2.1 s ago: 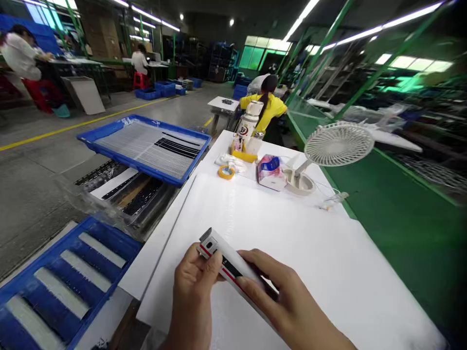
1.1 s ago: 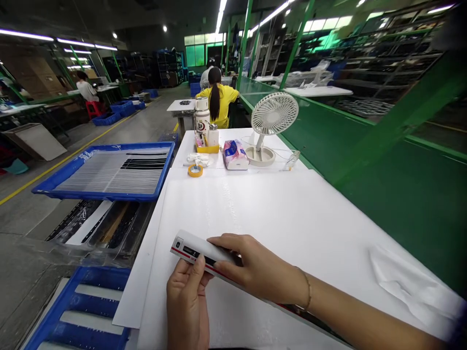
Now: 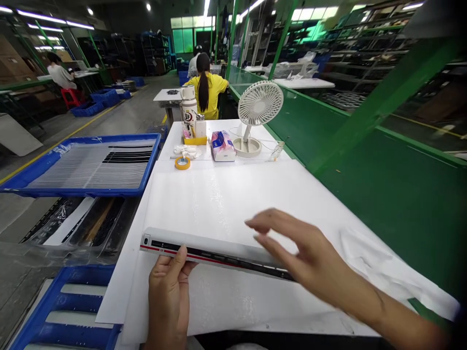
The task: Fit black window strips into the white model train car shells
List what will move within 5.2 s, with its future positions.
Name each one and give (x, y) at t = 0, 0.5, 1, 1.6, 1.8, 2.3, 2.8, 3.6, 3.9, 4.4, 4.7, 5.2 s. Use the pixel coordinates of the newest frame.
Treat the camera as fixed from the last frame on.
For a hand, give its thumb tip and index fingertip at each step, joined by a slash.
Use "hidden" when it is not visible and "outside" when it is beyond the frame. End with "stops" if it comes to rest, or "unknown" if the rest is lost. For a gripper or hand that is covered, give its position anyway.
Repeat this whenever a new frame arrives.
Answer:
white train car shell with red stripe: (217, 255) (214, 251) (215, 246) (214, 249) (214, 249) (209, 247) (211, 247) (211, 246) (216, 247) (216, 248) (216, 247) (218, 251)
black window strip: (217, 257) (212, 252) (214, 248) (214, 250) (214, 249) (197, 246) (198, 246) (196, 246) (216, 246) (207, 248) (207, 248) (214, 250)
left hand: (186, 244)/(180, 242) (186, 244)/(181, 243) (188, 239)/(183, 238) (188, 239)/(186, 241) (189, 240)/(186, 243) (185, 242)/(184, 239) (185, 241)/(184, 238) (192, 237)/(190, 240) (194, 239)/(191, 240) (203, 240)/(196, 243) (200, 240)/(197, 243) (209, 243)/(203, 248)
right hand: (257, 238)/(241, 228) (246, 266)/(217, 250) (235, 261)/(202, 246) (235, 258)/(199, 244) (236, 260)/(198, 245) (229, 249)/(196, 244) (231, 250)/(197, 243) (227, 248)/(198, 243) (234, 248)/(204, 244) (235, 249)/(206, 245) (238, 250)/(209, 247) (244, 247)/(217, 245)

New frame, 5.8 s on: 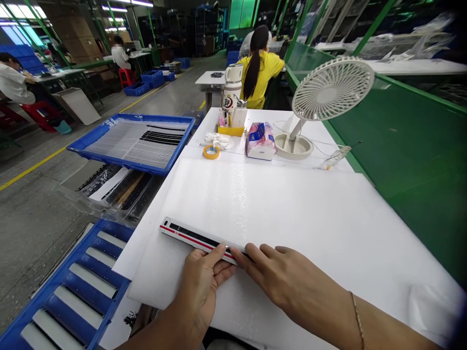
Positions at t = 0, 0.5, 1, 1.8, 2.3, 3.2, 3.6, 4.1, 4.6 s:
white train car shell with red stripe: (225, 251) (227, 253) (227, 254) (230, 256) (228, 253) (231, 259) (227, 257) (221, 253) (222, 254)
left hand: (226, 242)/(220, 248) (230, 245)/(223, 250) (238, 249)/(235, 253) (259, 255)/(252, 259) (276, 263)/(273, 273) (279, 268)/(278, 270) (277, 268)/(278, 269) (276, 263)/(276, 270) (278, 268)/(276, 265)
right hand: (260, 271)/(233, 248) (283, 274)/(245, 252) (293, 284)/(255, 262) (309, 294)/(273, 273) (300, 291)/(272, 274) (329, 297)/(299, 278) (302, 285)/(301, 281) (297, 284)/(297, 278) (304, 279)/(296, 276)

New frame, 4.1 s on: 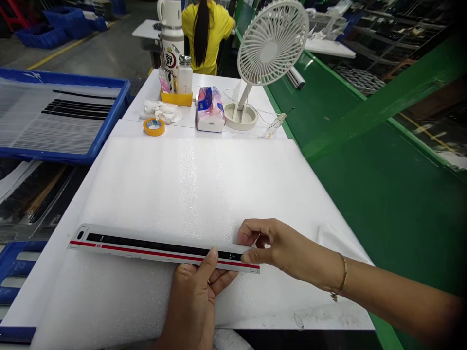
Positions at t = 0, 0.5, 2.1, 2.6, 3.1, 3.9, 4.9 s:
white train car shell with red stripe: (165, 250) (164, 253) (177, 253) (175, 245) (165, 245) (165, 255) (172, 254)
black window strip: (165, 247) (164, 249) (177, 249) (175, 242) (165, 240) (165, 252) (172, 250)
left hand: (223, 244)/(224, 250) (224, 250)/(223, 244) (213, 245)/(216, 246) (200, 237)/(214, 247) (214, 253)/(211, 247) (227, 265)/(234, 282) (221, 262)/(221, 280)
right hand: (242, 258)/(243, 251) (248, 253)/(241, 249) (237, 262)/(240, 262) unknown

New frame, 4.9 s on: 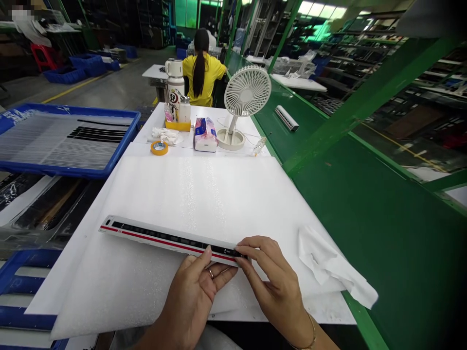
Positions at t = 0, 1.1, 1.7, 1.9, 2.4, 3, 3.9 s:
white train car shell with red stripe: (175, 242) (173, 241) (174, 241) (177, 242) (179, 241) (179, 239) (168, 233)
left hand: (212, 247)/(212, 259) (209, 243)/(212, 248) (222, 251)/(217, 257) (223, 252)/(219, 265) (219, 249)/(221, 252) (226, 248)/(223, 250) (219, 258)/(223, 268)
right hand: (243, 258)/(236, 251) (239, 251)/(231, 248) (238, 259)/(235, 256) (237, 261)/(236, 255) (237, 268)/(236, 254) (237, 266)/(233, 257) (232, 270)/(223, 250)

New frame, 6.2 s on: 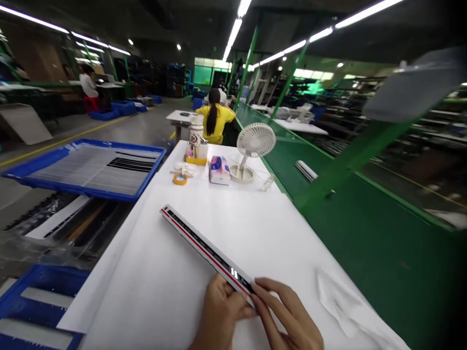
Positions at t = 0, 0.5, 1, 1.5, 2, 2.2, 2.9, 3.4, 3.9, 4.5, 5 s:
white train car shell with red stripe: (208, 252) (207, 254) (206, 253) (206, 256) (205, 252) (205, 254) (208, 259) (215, 262) (215, 259) (215, 265) (219, 261)
black window strip: (208, 249) (207, 252) (206, 250) (207, 251) (205, 248) (206, 250) (209, 255) (217, 256) (216, 254) (218, 261) (222, 257)
left hand: (256, 288)/(251, 277) (251, 290)/(241, 271) (246, 293)/(235, 266) (244, 282)/(237, 273) (244, 284)/(240, 279) (245, 284)/(240, 275) (238, 279)/(233, 274) (228, 268)/(223, 272) (232, 267)/(221, 278) (228, 266)/(222, 273) (230, 269)/(226, 260)
right hand: (263, 303)/(253, 288) (259, 302)/(250, 289) (255, 293)/(249, 286) (255, 297)/(250, 289) (250, 292)/(241, 285) (250, 295)/(242, 287) (248, 292)/(231, 275) (246, 299)/(235, 279) (243, 285)/(225, 260) (239, 282)/(229, 279) (240, 286)/(228, 265)

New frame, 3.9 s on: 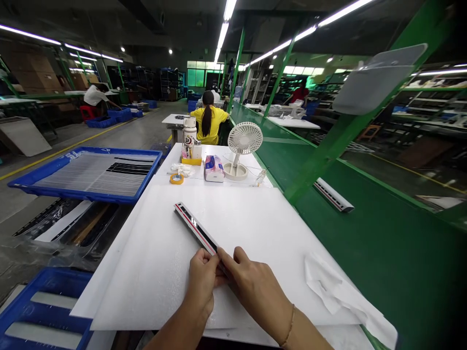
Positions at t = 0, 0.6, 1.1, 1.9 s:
left hand: (223, 251)/(214, 261) (220, 251)/(215, 257) (222, 253)/(219, 246) (219, 248)/(214, 251)
right hand: (235, 267)/(218, 247) (231, 264)/(222, 262) (232, 267)/(221, 251) (240, 260)/(228, 257)

